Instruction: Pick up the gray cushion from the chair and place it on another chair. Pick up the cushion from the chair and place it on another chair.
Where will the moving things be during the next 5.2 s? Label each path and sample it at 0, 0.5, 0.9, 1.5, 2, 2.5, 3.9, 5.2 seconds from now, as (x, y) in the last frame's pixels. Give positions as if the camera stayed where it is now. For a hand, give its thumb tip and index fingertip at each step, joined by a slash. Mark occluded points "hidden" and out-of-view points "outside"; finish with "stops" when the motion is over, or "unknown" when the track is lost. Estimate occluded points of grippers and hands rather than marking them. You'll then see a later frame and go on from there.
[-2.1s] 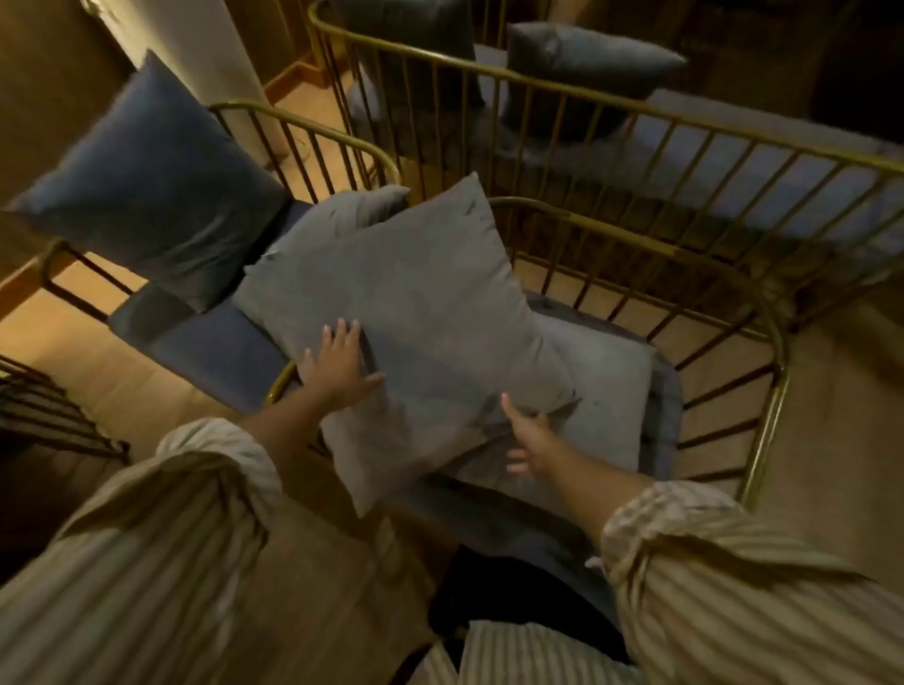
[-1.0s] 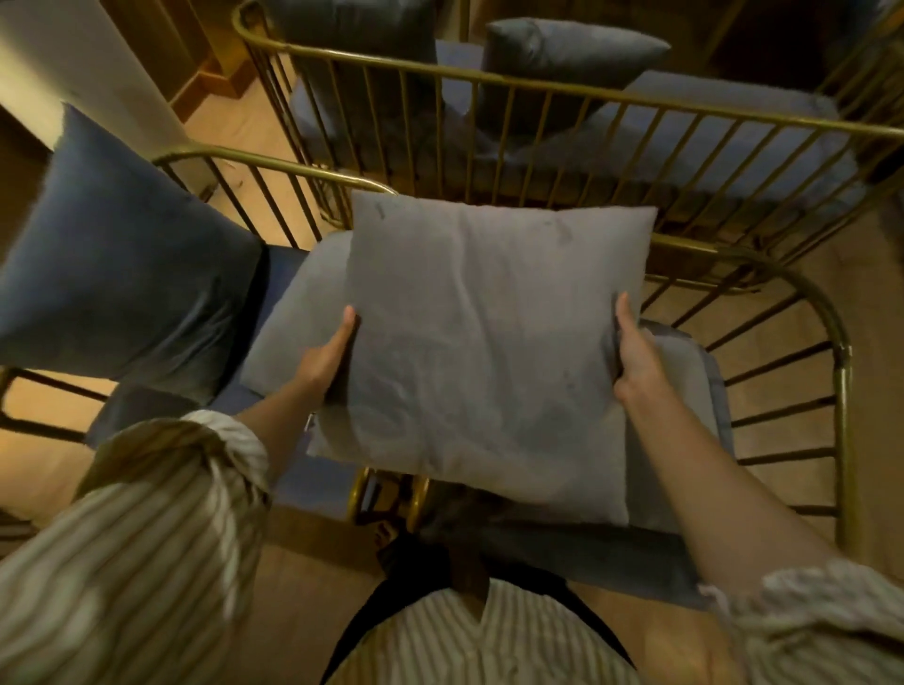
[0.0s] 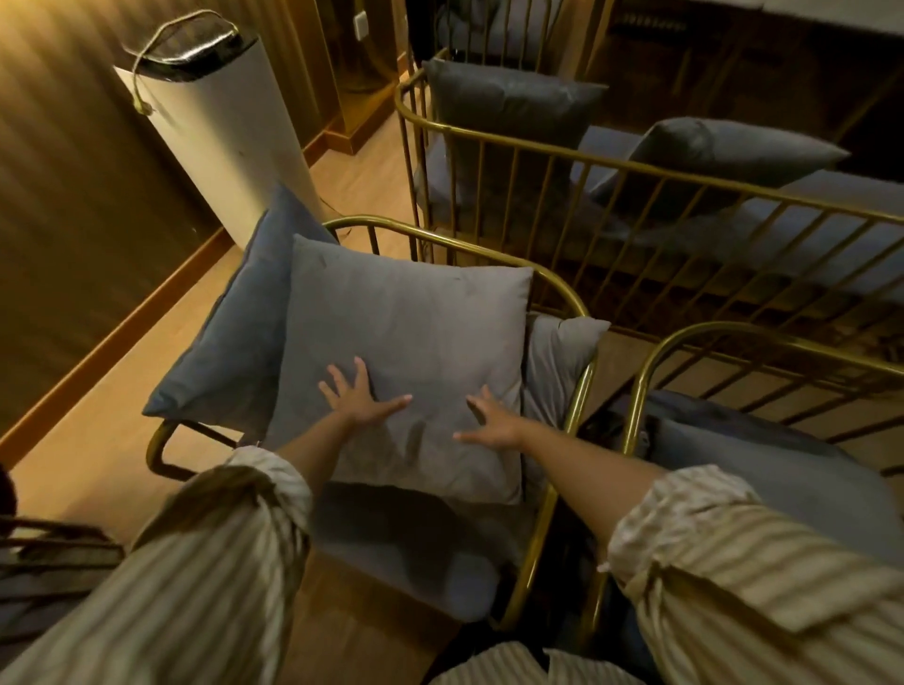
gray square cushion: (407, 364) (407, 364) (407, 364) (407, 364) (407, 364) (407, 364) (407, 364) (441, 367)
flat gray cushion: (791, 487) (791, 487) (791, 487) (756, 557) (757, 554) (760, 593) (773, 597) (773, 597)
left hand: (411, 401)/(351, 360) (528, 434)/(491, 384) (653, 506)/(622, 455) (737, 542)/(660, 548) (730, 535)/(654, 529) (699, 567)/(642, 558) (525, 512)/(464, 479) (338, 266)/(337, 312)
right hand: (448, 434)/(468, 395) (645, 488)/(651, 484) (815, 634)/(805, 636) outside outside/(899, 617) outside (704, 465)/(698, 471) (553, 315)/(552, 337)

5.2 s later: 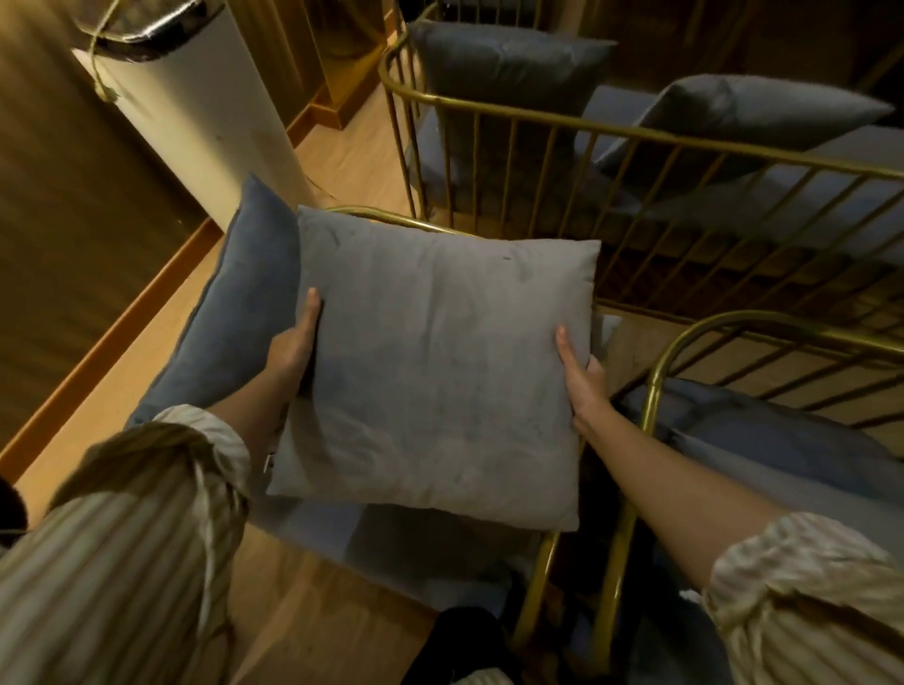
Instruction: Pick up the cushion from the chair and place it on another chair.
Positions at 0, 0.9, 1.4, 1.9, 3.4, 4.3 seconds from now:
gray square cushion: (441, 370) (885, 362) (814, 393) (797, 385) (871, 336) (871, 336)
gray cushion with tag: (605, 336) (605, 336) (605, 336) (605, 336) (486, 412) (484, 416)
left hand: (314, 280)/(322, 323) outside/(842, 277) (893, 352)/(807, 331) (821, 397)/(766, 367) (405, 421)/(387, 407) (414, 329)/(414, 362)
right hand: (560, 323)/(558, 339) outside outside outside (510, 412)/(550, 432) (525, 385)/(539, 415)

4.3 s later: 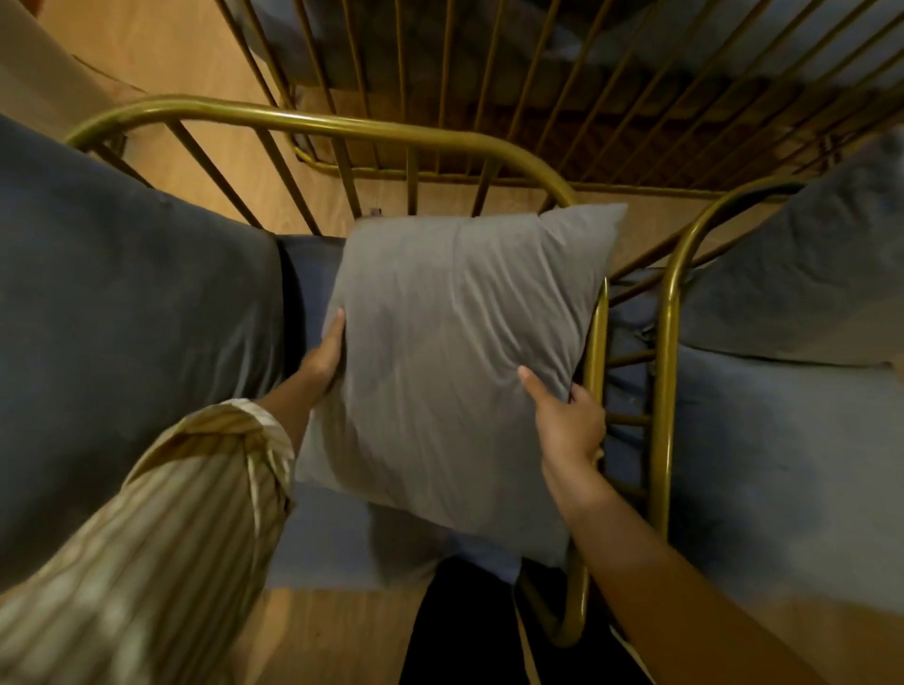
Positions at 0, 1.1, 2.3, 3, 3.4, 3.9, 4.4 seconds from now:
gray cushion with tag: (452, 374) (783, 436) (821, 432) stops
blue-gray cushion: (120, 339) (120, 339) (120, 339) (120, 339) (199, 322) (197, 326) (245, 354)
left hand: (334, 298)/(345, 334) outside/(719, 375) (734, 518)/(650, 455) (66, 492)/outside (62, 399)/outside (57, 390)/outside (21, 393)/(2, 374)
right hand: (524, 357)/(540, 382) outside outside (378, 484)/(442, 404) (288, 443)/(343, 408) (254, 369)/(270, 387) (288, 406)/(311, 413)

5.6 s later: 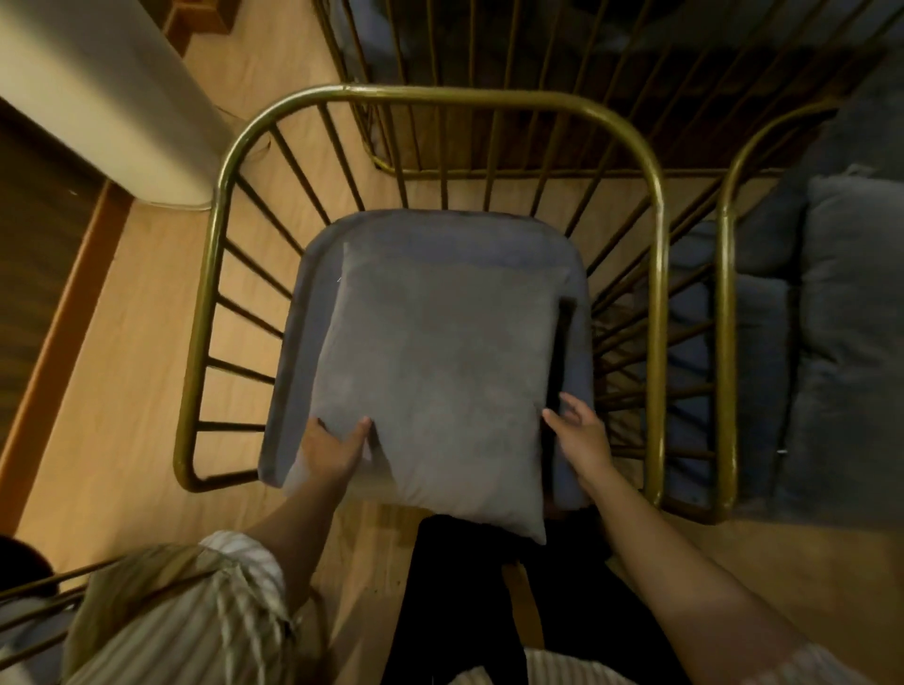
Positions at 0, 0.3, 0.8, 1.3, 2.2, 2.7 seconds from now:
gray cushion with tag: (855, 353) (855, 353) (890, 372) (872, 372) (602, 207) (435, 98)
blue-gray cushion: (438, 381) (435, 352) stops
left hand: (371, 417)/(326, 419) (528, 376)/(475, 354) (885, 360)/(824, 344) outside/(845, 298) (548, 42)/(478, 118) outside/(238, 51)
right hand: (542, 413)/(557, 399) (758, 383)/(759, 374) outside outside outside/(877, 105) outside

